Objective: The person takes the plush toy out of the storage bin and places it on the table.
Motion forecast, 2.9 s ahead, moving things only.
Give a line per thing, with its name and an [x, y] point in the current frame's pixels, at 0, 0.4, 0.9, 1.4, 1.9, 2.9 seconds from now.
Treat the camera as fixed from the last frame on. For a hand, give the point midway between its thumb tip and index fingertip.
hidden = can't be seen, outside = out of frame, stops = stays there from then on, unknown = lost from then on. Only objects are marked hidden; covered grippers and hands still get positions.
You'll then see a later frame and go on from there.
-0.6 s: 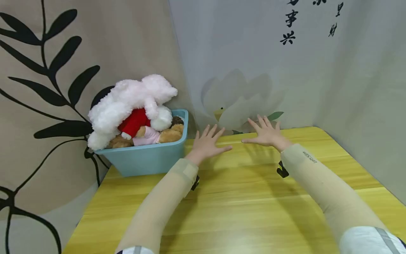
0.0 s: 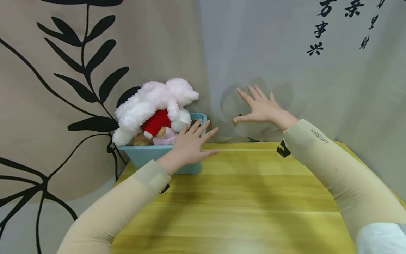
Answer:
pale pink teddy bear: [159, 97] [159, 97] [159, 97] [158, 97] [157, 98] [148, 100]
left hand: [214, 140] [187, 144] [183, 148] stops
right hand: [233, 104] [199, 94] [181, 98] [178, 98] [174, 94] [169, 92]

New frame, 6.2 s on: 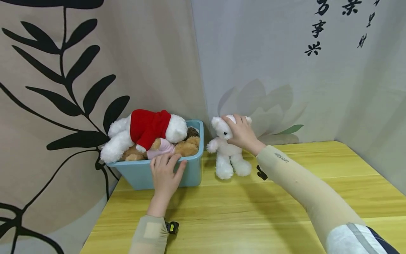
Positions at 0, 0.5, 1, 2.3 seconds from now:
right hand: [221, 129] [219, 127] [206, 121] [166, 122]

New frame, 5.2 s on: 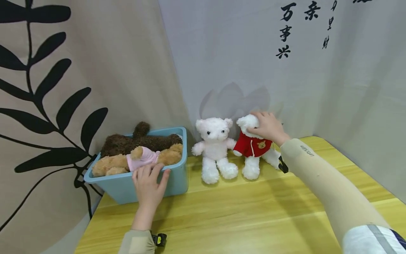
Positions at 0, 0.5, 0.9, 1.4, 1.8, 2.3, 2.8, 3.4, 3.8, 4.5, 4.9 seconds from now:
white teddy bear in red hoodie: [255, 145] [256, 149] [251, 142] [251, 145] [241, 141] stops
tan teddy bear in pink hoodie: [142, 158] [142, 158] [142, 158] [142, 158] [142, 158] [142, 158] [140, 157] [137, 147] [140, 144] stops
right hand: [245, 121] [246, 129] [245, 124] [236, 122] [184, 136] [163, 156] [165, 154] [151, 127] [153, 117] [146, 123] [145, 120]

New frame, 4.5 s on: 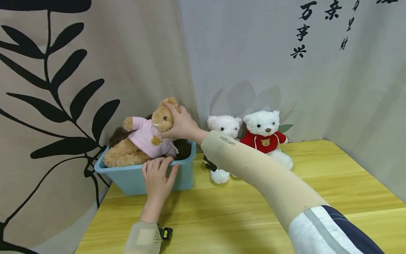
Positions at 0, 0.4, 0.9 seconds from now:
tan teddy bear in pink hoodie: [150, 138] [151, 136] [168, 113]
right hand: [158, 118] [157, 114] [167, 91]

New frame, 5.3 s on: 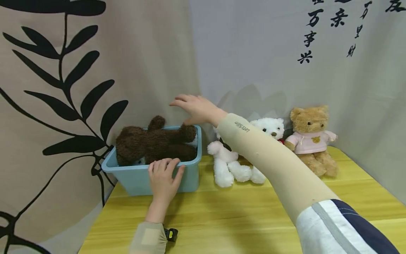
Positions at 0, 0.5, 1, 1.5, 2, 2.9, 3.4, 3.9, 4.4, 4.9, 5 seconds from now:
dark brown teddy bear: [156, 144] [156, 144] [154, 152] [157, 152] [162, 152] [165, 150] [172, 98] [236, 98] [237, 177] [240, 192] [240, 192]
right hand: [173, 114] [140, 133] [130, 144] [133, 146] [143, 151] [141, 143] [162, 73] [227, 60] [226, 141] [225, 160] [225, 158]

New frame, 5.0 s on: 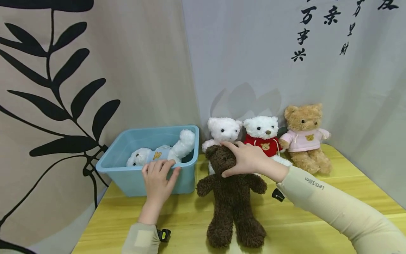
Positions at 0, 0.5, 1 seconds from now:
right hand: [218, 157] [215, 139] [173, 124]

